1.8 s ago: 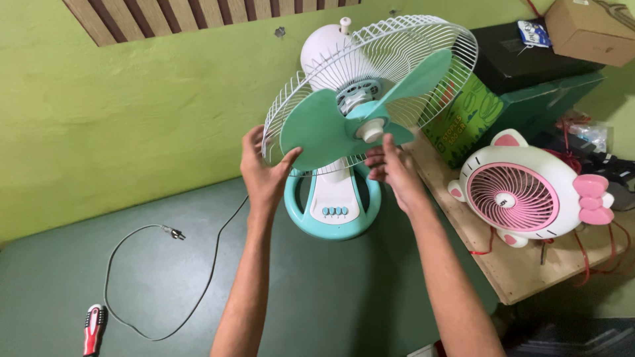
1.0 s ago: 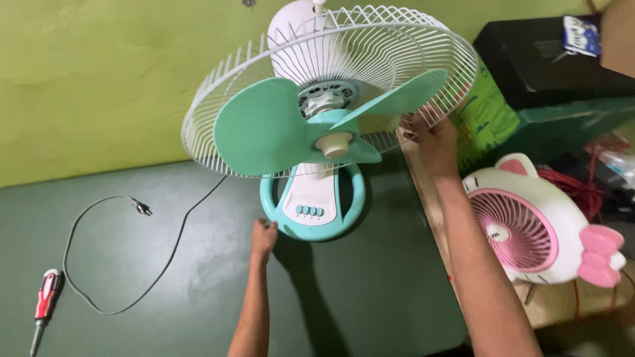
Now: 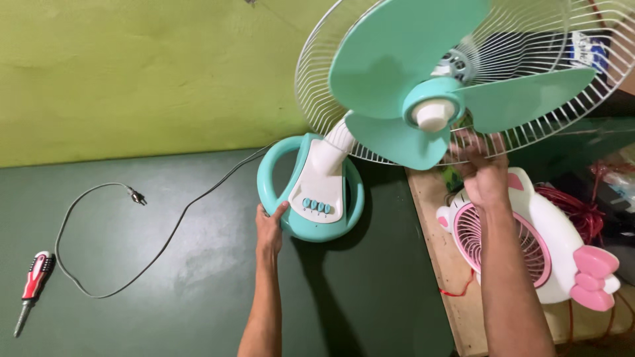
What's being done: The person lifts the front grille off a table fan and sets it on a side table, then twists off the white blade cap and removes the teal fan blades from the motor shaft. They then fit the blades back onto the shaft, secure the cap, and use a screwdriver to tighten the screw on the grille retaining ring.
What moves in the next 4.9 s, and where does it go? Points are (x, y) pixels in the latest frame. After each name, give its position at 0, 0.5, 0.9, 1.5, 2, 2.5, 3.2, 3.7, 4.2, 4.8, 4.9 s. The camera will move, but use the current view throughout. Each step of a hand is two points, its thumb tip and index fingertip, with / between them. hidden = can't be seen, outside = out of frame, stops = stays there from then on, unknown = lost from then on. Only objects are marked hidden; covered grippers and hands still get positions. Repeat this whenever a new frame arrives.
teal and white table fan: (387, 124) (375, 154) (339, 159) (336, 172) (339, 176) (341, 181) (332, 192) (295, 236) (295, 236) hidden hidden
left hand: (284, 203)/(275, 200) (223, 207)/(211, 203) (190, 199)/(174, 195) (200, 188)/(184, 181) (209, 181)/(193, 176) (212, 178)/(191, 179) (220, 192)/(200, 183) outside outside outside outside
right hand: (470, 147)/(480, 120) (443, 192)/(446, 178) (387, 218)/(394, 197) (374, 231)/(384, 215) (371, 237)/(378, 222) (365, 233)/(362, 234) (354, 241)/(352, 239) outside outside outside outside

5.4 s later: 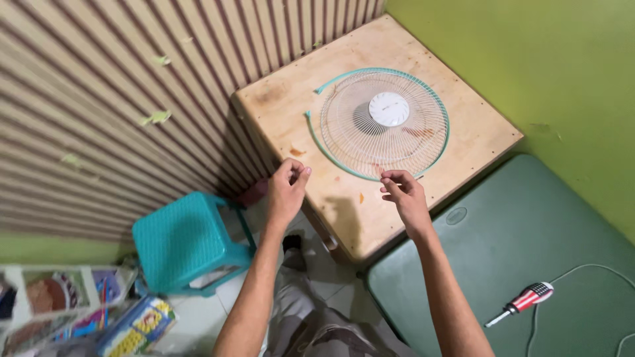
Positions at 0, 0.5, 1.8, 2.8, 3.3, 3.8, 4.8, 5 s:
teal grille retaining ring: (378, 124) (378, 124) (396, 95) (437, 93) (439, 89) (438, 90) (445, 81) (450, 80)
small metal screw: (420, 178) (420, 178) (420, 178) (420, 178) (420, 176) (432, 177) (438, 106) (436, 106)
left hand: (309, 168)/(303, 173) (306, 92)/(299, 92) (337, 66)/(338, 60) (421, 114)/(426, 99) (427, 110)/(426, 93) (425, 113)/(426, 91) (430, 101)/(432, 85) (430, 100)/(435, 85)
right hand: (388, 179)/(385, 176) (334, 129)/(335, 128) (353, 106)/(354, 100) (434, 127)/(440, 105) (422, 169)/(431, 167) (436, 172)/(438, 172) (449, 97)/(445, 87) (441, 96)/(441, 89)

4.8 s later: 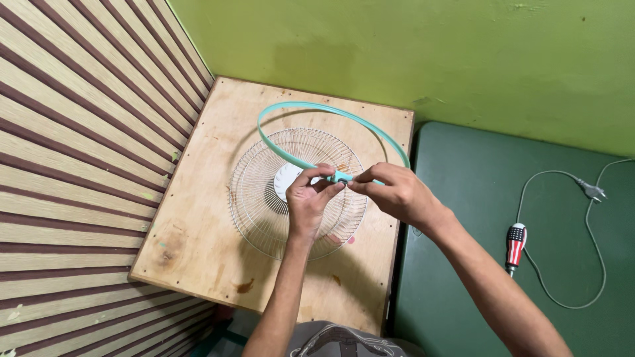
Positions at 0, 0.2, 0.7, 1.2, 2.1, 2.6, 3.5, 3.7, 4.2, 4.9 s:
teal grille retaining ring: (333, 144) (337, 142) (346, 146) (344, 153) (353, 182) (337, 177) (446, 177) (457, 177) (469, 182) (482, 185)
flag-patterned screwdriver: (515, 252) (515, 252) (515, 252) (515, 252) (515, 252) (515, 252) (515, 252) (506, 249) (537, 230) (622, 230)
small metal screw: (348, 183) (347, 187) (357, 184) (360, 183) (349, 204) (367, 207) (469, 220) (482, 223) (484, 224) (501, 214)
left hand: (340, 188)/(331, 173) (340, 188)/(335, 172) (348, 188)/(347, 176) (339, 184)/(337, 169) (336, 201)/(335, 189) (360, 208)/(351, 196) (465, 221)/(451, 220) (478, 222)/(464, 220) (483, 224)/(468, 222) (493, 213)/(476, 211)
right hand: (361, 190)/(352, 186) (354, 196)/(351, 192) (358, 190)/(362, 180) (372, 191)/(368, 181) (357, 211)/(353, 201) (371, 213)/(379, 194) (511, 243)/(518, 247) (487, 251)/(508, 252) (526, 231)/(519, 232) outside/(604, 216)

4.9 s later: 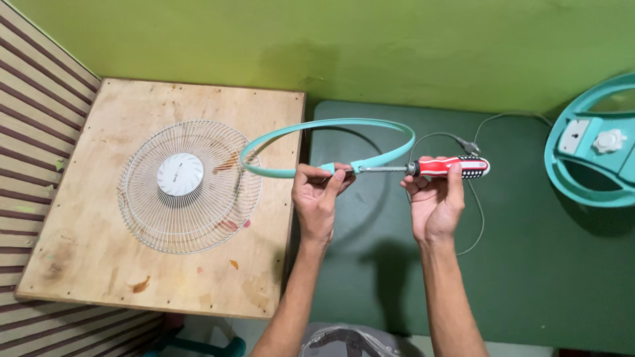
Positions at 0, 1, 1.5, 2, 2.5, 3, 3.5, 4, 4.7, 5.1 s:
teal grille retaining ring: (327, 148) (348, 148) (348, 148) (348, 147) (348, 145) (339, 140) (339, 141) (338, 140) (335, 143) (338, 147)
flag-patterned screwdriver: (435, 168) (443, 187) (439, 187) (438, 186) (432, 182) (429, 178) (427, 177) (426, 178) (426, 183) (435, 185)
small metal screw: (350, 172) (366, 179) (362, 178) (360, 178) (357, 175) (356, 172) (356, 171) (356, 174) (362, 177) (371, 177)
left hand: (340, 172)/(327, 172) (357, 181)/(344, 177) (355, 180)/(342, 178) (352, 178)/(339, 177) (349, 175)/(336, 174) (348, 172)/(334, 171) (349, 172)/(335, 171) (348, 172)/(337, 170) (356, 178)/(343, 173) (363, 180)/(354, 173)
right hand: (461, 165)/(439, 160) (469, 193)/(450, 182) (467, 193)/(448, 182) (464, 192)/(445, 181) (446, 183)/(477, 170) (477, 182)/(479, 167) (470, 185)/(478, 175) (472, 188)/(477, 170) (468, 188)/(472, 174) (478, 195)/(480, 179)

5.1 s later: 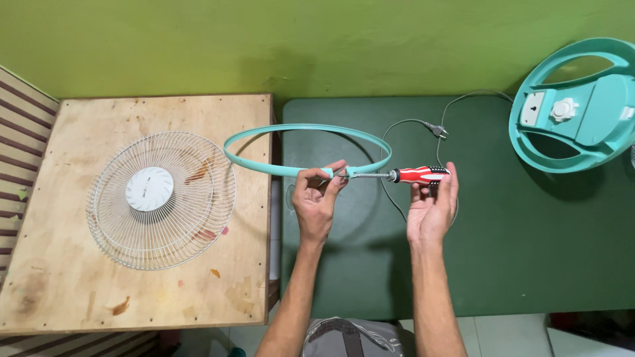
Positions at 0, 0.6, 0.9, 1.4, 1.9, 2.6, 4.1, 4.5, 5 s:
teal grille retaining ring: (308, 151) (326, 154) (334, 151) (345, 147) (348, 146) (348, 144) (352, 141) stops
flag-patterned screwdriver: (407, 176) (419, 169) (426, 163) (436, 160) (438, 157) (439, 157) (438, 160) stops
small metal screw: (343, 176) (363, 176) (373, 172) (384, 169) stops
left hand: (336, 179)/(327, 174) (355, 177)/(345, 174) (365, 173)/(355, 170) (377, 170)/(368, 168) stops
right hand: (449, 181)/(451, 165) (464, 171)/(459, 155) (472, 165)/(468, 149) (484, 160)/(477, 145) (485, 160)/(479, 145) (486, 156)/(483, 142) (480, 162)/(480, 146) stops

